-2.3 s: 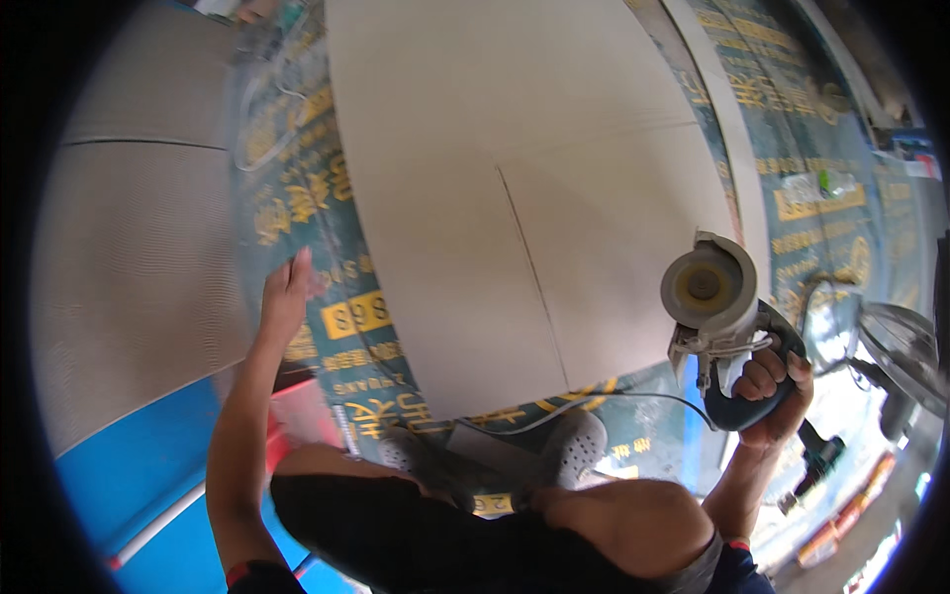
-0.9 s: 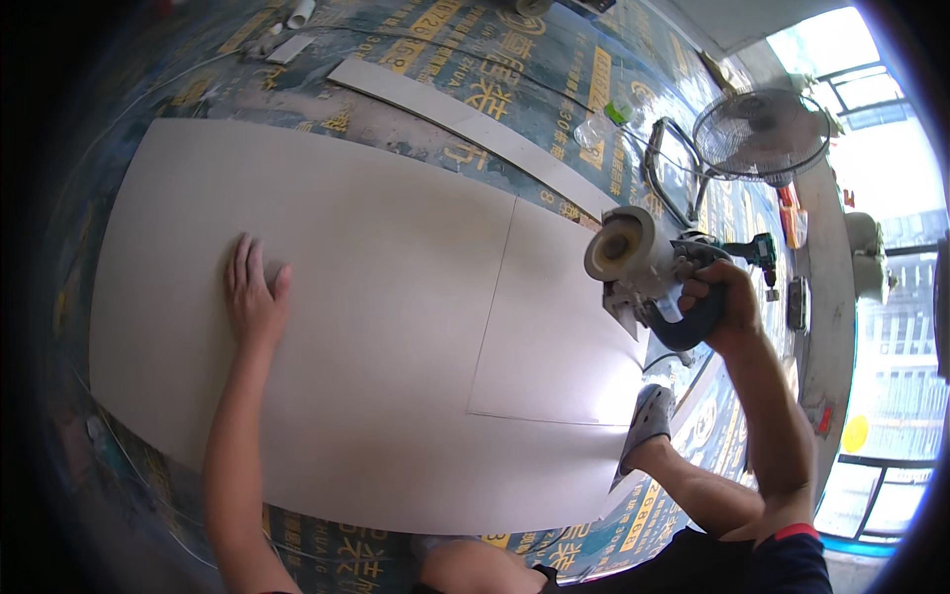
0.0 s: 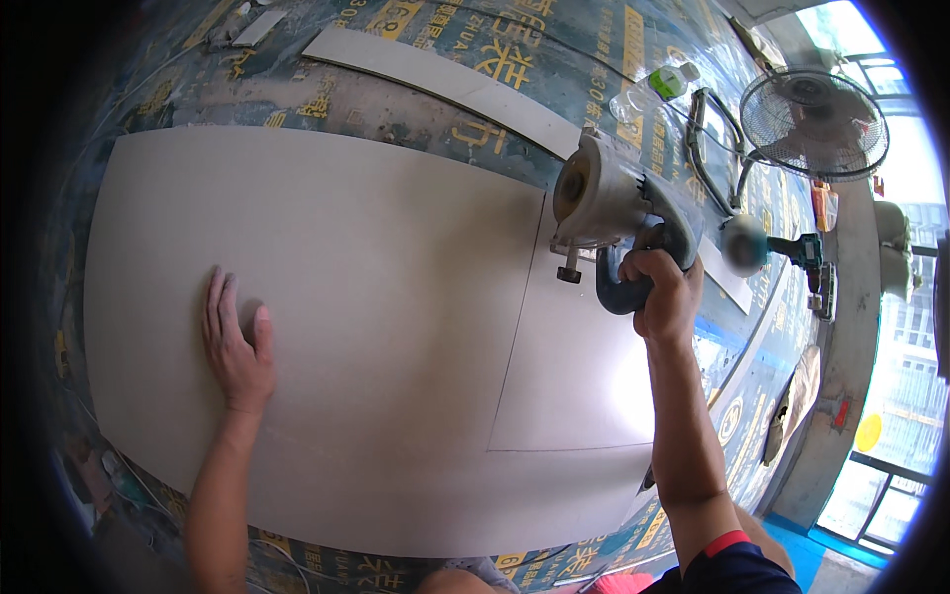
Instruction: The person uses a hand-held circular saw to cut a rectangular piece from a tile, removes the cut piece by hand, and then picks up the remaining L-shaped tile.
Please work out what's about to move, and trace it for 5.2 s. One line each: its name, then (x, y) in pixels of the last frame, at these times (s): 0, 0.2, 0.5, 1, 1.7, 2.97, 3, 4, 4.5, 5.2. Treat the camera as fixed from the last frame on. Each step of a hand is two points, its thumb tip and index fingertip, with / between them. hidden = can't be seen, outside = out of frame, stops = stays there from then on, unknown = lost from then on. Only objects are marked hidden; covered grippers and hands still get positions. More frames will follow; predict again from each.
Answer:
hand-held circular saw: (620, 215) (617, 211) (613, 208) (608, 210) (605, 211) (600, 216) (600, 216) (600, 218) stops

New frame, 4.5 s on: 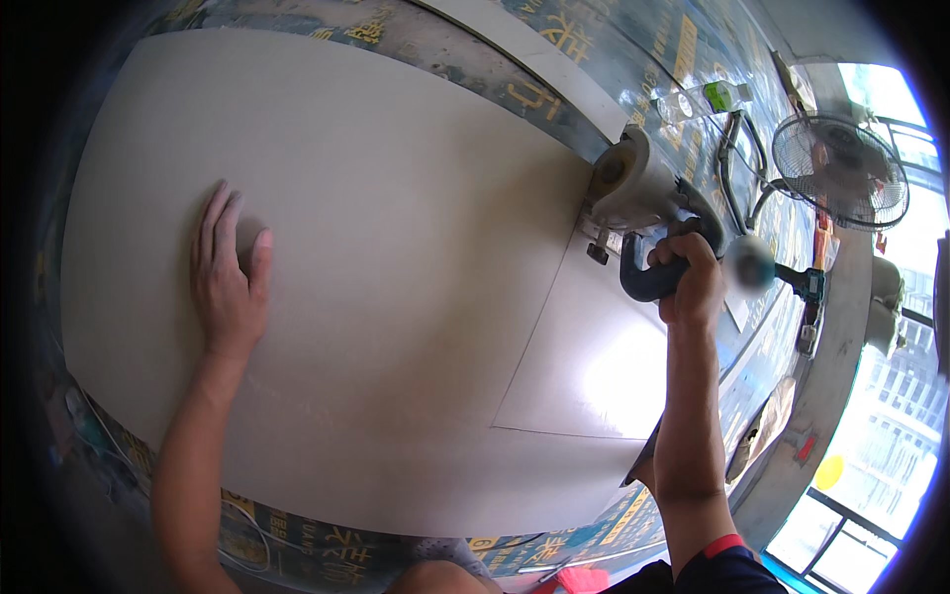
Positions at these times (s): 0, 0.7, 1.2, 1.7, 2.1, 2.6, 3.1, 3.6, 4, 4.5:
hand-held circular saw: (647, 206) (644, 211) (641, 214) (640, 221) (640, 227) (638, 231) (636, 235) (635, 241) (632, 245) (629, 253)
left hand: (260, 233)/(234, 196) (260, 231)/(235, 194) (263, 226)/(236, 190) (263, 223)/(238, 187) (263, 222)/(240, 189) (261, 220)/(240, 186) (262, 220)/(240, 186) (261, 217)/(240, 184) (263, 214)/(239, 182) (263, 208)/(239, 187)
right hand: (679, 238)/(675, 236) (679, 241)/(678, 237) (681, 244)/(677, 240) (681, 252)/(677, 248) (676, 259)/(677, 249) (676, 263)/(675, 252) (678, 264)/(672, 259) (675, 276)/(672, 260) (672, 275)/(673, 262) (672, 281)/(671, 272)

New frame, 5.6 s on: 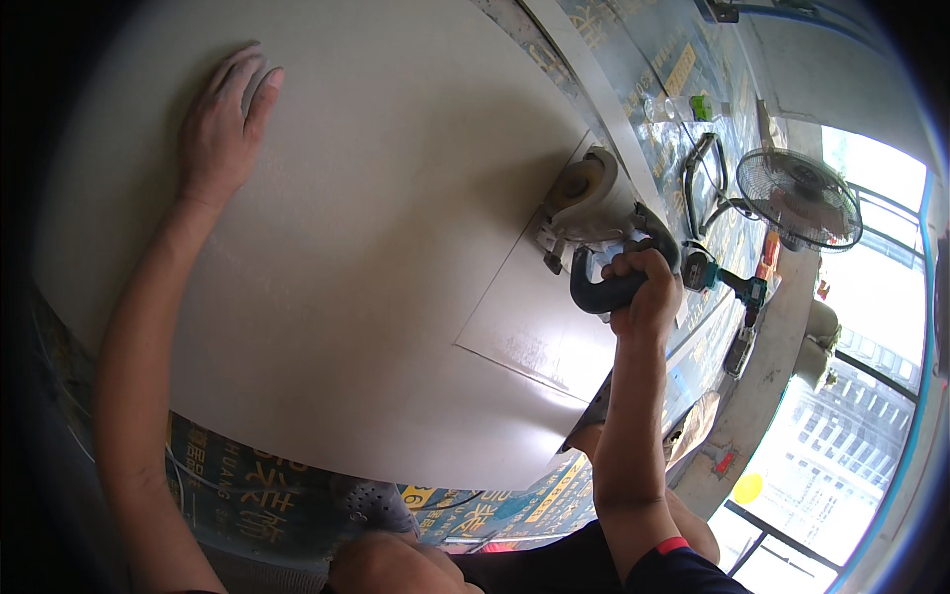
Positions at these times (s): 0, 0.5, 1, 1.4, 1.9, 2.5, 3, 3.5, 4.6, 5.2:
hand-held circular saw: (601, 223) (600, 226) (597, 230) (593, 234) (593, 242) (588, 251) (585, 257) (584, 262) (576, 278) (571, 285)
left hand: (275, 76)/(254, 52) (277, 72)/(254, 49) (276, 72)/(251, 49) (277, 68)/(251, 47) (279, 64)/(254, 43) (277, 63)/(253, 39) (272, 56)/(253, 39) (277, 60)/(251, 36) (269, 49)/(251, 42) (268, 46)/(248, 39)
right hand: (637, 255)/(637, 245) (635, 257)/(634, 249) (632, 263)/(632, 253) (634, 267)/(630, 264) (631, 273)/(625, 270) (621, 287)/(621, 277) (622, 294)/(622, 277) (622, 297)/(621, 287) (615, 316)/(618, 304) (609, 323)/(611, 310)

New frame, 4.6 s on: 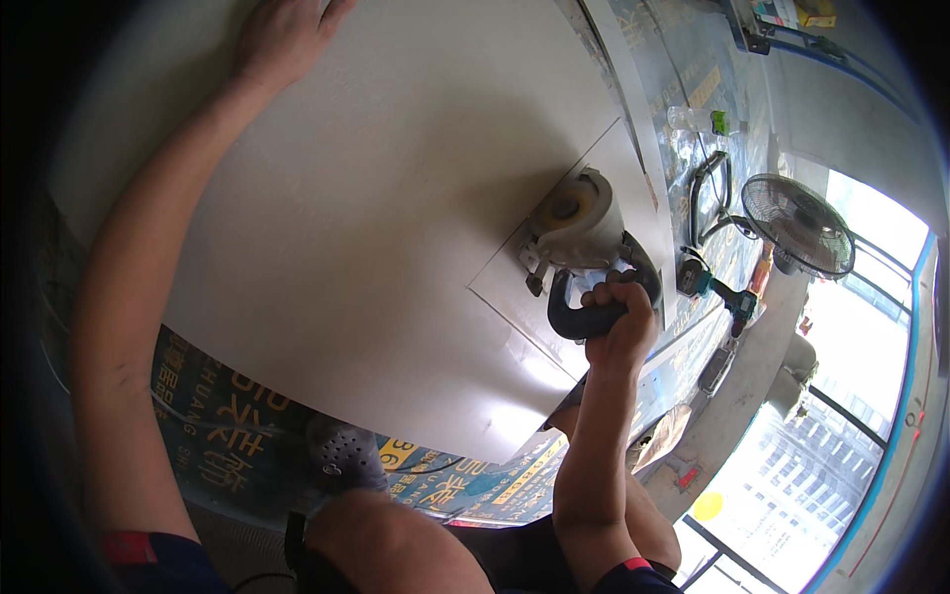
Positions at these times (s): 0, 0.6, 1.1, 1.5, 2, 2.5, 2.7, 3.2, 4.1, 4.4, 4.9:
hand-held circular saw: (585, 247) (580, 252) (576, 257) (572, 263) (568, 268) (563, 277) (562, 281) (555, 285) (546, 299) (544, 305) (538, 313)
right hand: (617, 286)/(621, 276) (611, 292)/(614, 280) (608, 298)/(610, 288) (604, 305)/(609, 291) (600, 309)/(605, 297) (595, 322)/(598, 310) (593, 328)/(598, 312) (585, 334)/(590, 322) (575, 350)/(580, 338) (572, 356)/(578, 341) (565, 365)/(570, 360)

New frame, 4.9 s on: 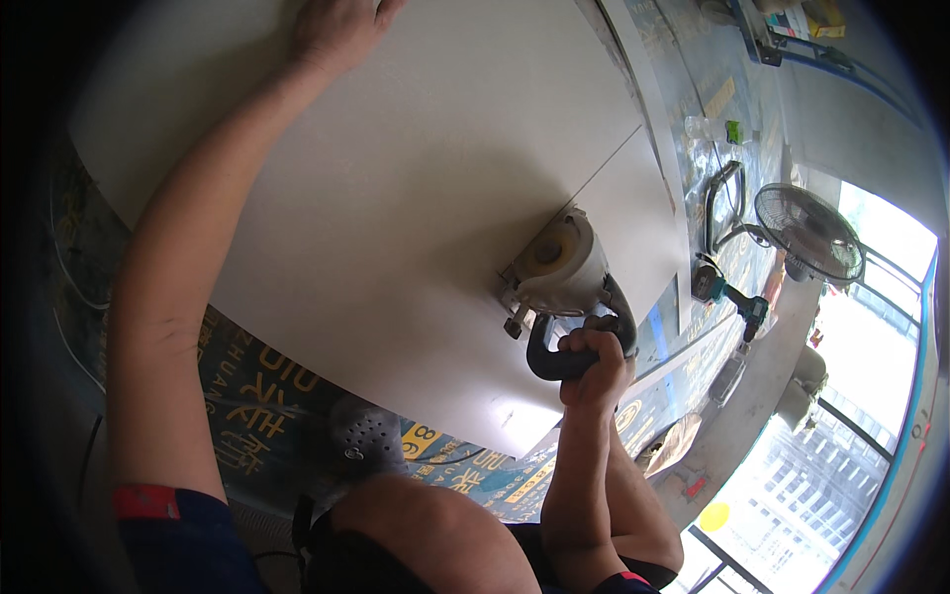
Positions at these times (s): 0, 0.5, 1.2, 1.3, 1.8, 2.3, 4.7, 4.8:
hand-held circular saw: (567, 285) (561, 289) (557, 294) (557, 294) (555, 296) (552, 299) (633, 431) (633, 431)
large beige tile: (414, 135) (414, 135) (414, 135) (414, 135) (414, 135) (414, 135) (416, 157) (412, 157)
left hand: outside outside outside outside outside outside (240, 219)/(202, 193) (237, 221)/(198, 196)
right hand: (592, 334)/(597, 330) (585, 339)/(592, 333) (579, 348)/(583, 337) (580, 348)/(584, 336) (574, 351)/(581, 339) (574, 354)/(580, 341) (610, 290)/(585, 280) (608, 288)/(585, 278)

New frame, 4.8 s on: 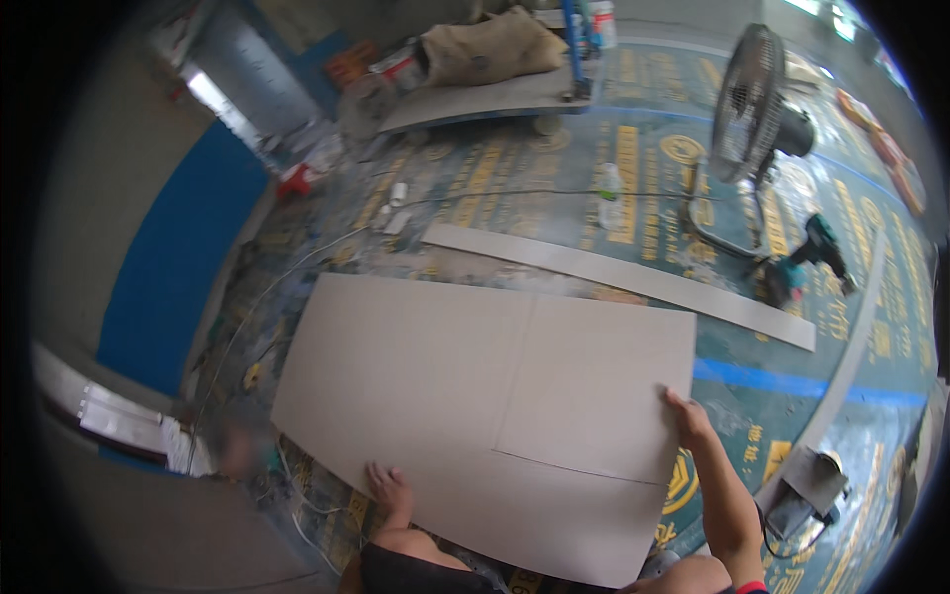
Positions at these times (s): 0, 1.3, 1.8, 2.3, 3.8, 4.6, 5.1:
large beige tile: (463, 411) (410, 411) stops
small rectangular tile piece: hidden (403, 442) (286, 477) outside outside outside outside
left hand: (391, 473)/(369, 466) (375, 434)/(318, 393) (258, 491)/(238, 464) outside outside outside (421, 573)/(414, 579)
right hand: (664, 391)/(655, 397) (577, 355)/(570, 341) (301, 428)/(309, 411) (352, 339)/(369, 351) (422, 256)/(432, 275) (535, 190)/(531, 215) (697, 465)/(694, 477)

